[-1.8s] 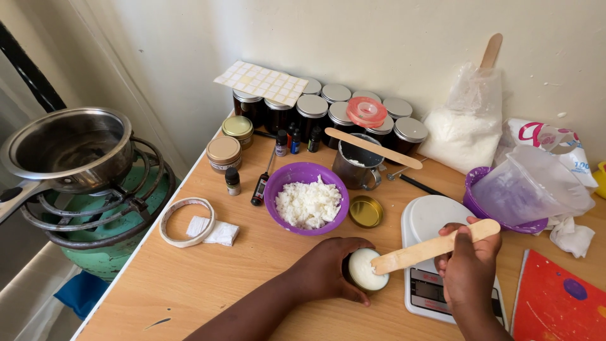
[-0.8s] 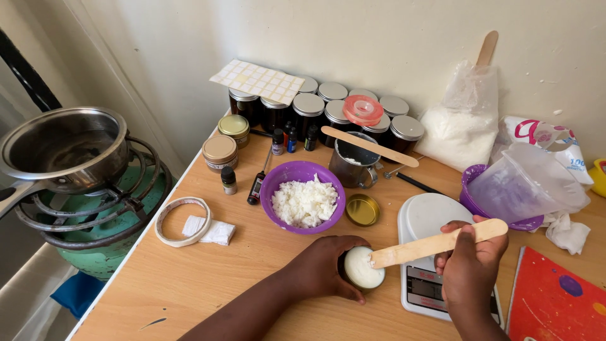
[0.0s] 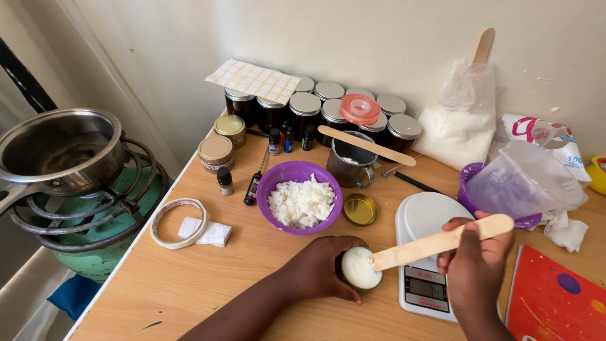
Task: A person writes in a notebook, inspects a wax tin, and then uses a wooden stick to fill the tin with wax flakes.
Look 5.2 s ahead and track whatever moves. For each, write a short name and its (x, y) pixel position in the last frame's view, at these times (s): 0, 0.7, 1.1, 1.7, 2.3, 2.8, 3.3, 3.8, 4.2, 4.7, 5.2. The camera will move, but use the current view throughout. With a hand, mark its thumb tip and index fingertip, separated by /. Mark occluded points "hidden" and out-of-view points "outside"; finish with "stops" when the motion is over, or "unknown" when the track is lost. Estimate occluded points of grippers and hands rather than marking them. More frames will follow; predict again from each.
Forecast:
wide wooden stick with waxy tip: (443, 242) (432, 245) (421, 247) (442, 245) (434, 243) (428, 241) (435, 241) (416, 245) (440, 242) (438, 244) (416, 249)
right hand: (472, 227)/(478, 220) (459, 228)/(466, 221) (444, 232)/(449, 225) (470, 229)/(477, 223) (463, 231)/(469, 227) (456, 227)/(459, 224) (465, 225)/(470, 222) (439, 231)/(440, 227) (467, 225)/(471, 220) (462, 225)/(467, 220) (441, 234)/(442, 230)

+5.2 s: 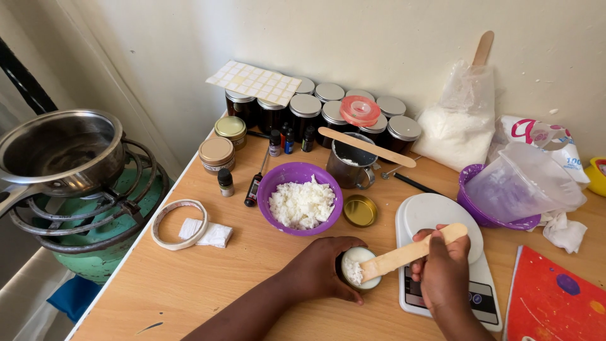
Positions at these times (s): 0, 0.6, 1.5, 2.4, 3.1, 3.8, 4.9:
wide wooden stick with waxy tip: (415, 250) (447, 243) (422, 245) (439, 240) (450, 240) (430, 243) (450, 244)
right hand: (440, 235)/(441, 231) (475, 229)/(481, 226) (443, 232)/(431, 224) (449, 230)/(443, 228) (458, 230)/(451, 227) (437, 232)/(432, 231) (453, 238)/(453, 234)

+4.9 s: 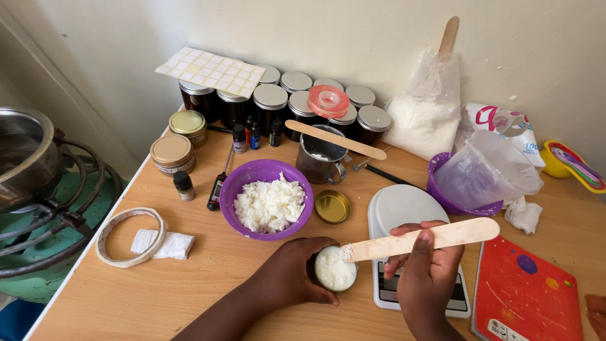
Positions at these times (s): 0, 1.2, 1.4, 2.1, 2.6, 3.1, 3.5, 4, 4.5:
small open tin of white wax: (333, 268) (334, 268) (333, 269) (333, 268) (318, 196) (272, 154) (273, 155) (273, 156) (271, 150)
wide wooden stick with waxy tip: (422, 240) (429, 236) (421, 233) (386, 243) (419, 179) (349, 177) (328, 196) (316, 216) (343, 205)
left hand: (338, 308)/(342, 252) (339, 309)/(341, 252) (338, 308)/(341, 252) (339, 307)/(339, 249) (324, 225)/(323, 175) (270, 172)/(281, 127) (266, 170)/(281, 129) (250, 164)/(291, 138) (252, 155)/(289, 132)
right hand: (425, 234)/(425, 230) (430, 229)/(426, 225) (425, 225)/(420, 222) (395, 229)/(390, 230) (426, 176)/(417, 169) (361, 180)/(348, 175) (332, 204)/(323, 198) (306, 222)/(304, 214) (333, 208)/(330, 200)

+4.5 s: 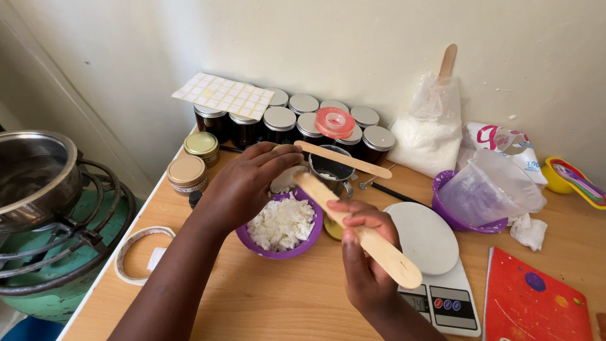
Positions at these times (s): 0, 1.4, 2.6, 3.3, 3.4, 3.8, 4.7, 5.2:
small open tin of white wax: (286, 174) (291, 174) (283, 166) (284, 165) (319, 226) (339, 287) (336, 280) (338, 279)
wide wooden stick with waxy tip: (358, 229) (356, 232) (363, 226) (383, 192) (394, 192) (409, 243) (416, 250) (387, 252)
left hand: (267, 178)/(303, 157) (279, 178)/(311, 159) (276, 172)/(304, 148) (299, 201)/(286, 146) (330, 263)/(319, 203) (348, 319)/(339, 263) (348, 312)/(339, 260) (348, 313)/(338, 258)
right hand: (348, 232)/(345, 224) (343, 237)/(343, 223) (349, 229)/(349, 217) (398, 187)/(379, 188) (420, 187)/(399, 184) (433, 231)/(424, 229) (431, 239)/(436, 236) (405, 241)/(406, 239)

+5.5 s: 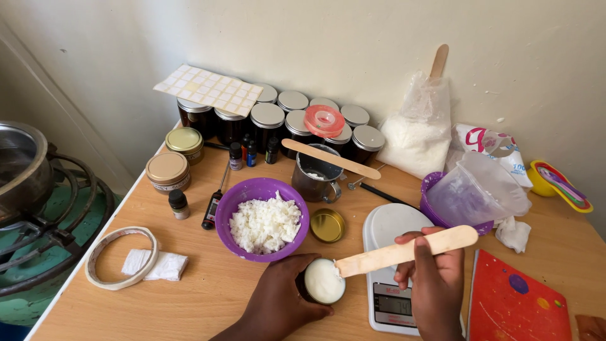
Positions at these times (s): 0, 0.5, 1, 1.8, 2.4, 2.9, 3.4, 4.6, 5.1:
wide wooden stick with waxy tip: (406, 252) (403, 250) (389, 251) (379, 257) (388, 255) (388, 255) (404, 252) (401, 251) (370, 253)
left hand: (333, 315)/(324, 261) (333, 315)/(322, 258) (333, 316)/(323, 259) (329, 318)/(320, 257) (309, 304)/(326, 266) (314, 314)/(321, 253) (329, 317)/(324, 262) (325, 322)/(324, 263) (326, 322)/(324, 262)
right hand: (422, 242)/(424, 236) (418, 240)/(422, 235) (404, 241)/(405, 237) (396, 243)/(393, 241) (405, 243)/(404, 239) (406, 243)/(405, 238) (418, 241)/(420, 236) (416, 239)/(417, 235) (387, 241)/(382, 240)

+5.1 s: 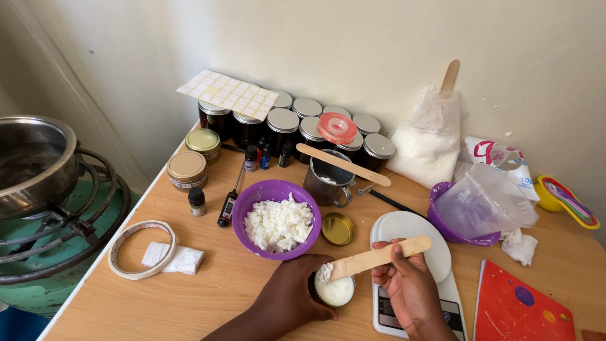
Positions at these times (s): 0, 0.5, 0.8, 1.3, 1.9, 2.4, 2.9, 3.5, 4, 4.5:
wide wooden stick with waxy tip: (379, 258) (384, 227) (354, 197) (421, 252) (399, 252) (384, 265) (392, 257) (387, 263) (393, 261) (330, 199)
right hand: (395, 247)/(390, 245) (403, 214)/(402, 213) (371, 187)/(370, 185) (430, 240)/(431, 234) (410, 237)/(411, 236) (401, 251)/(399, 251) (407, 247)/(406, 245) (401, 250)/(398, 249) (406, 250)/(406, 248) (345, 198)/(343, 194)

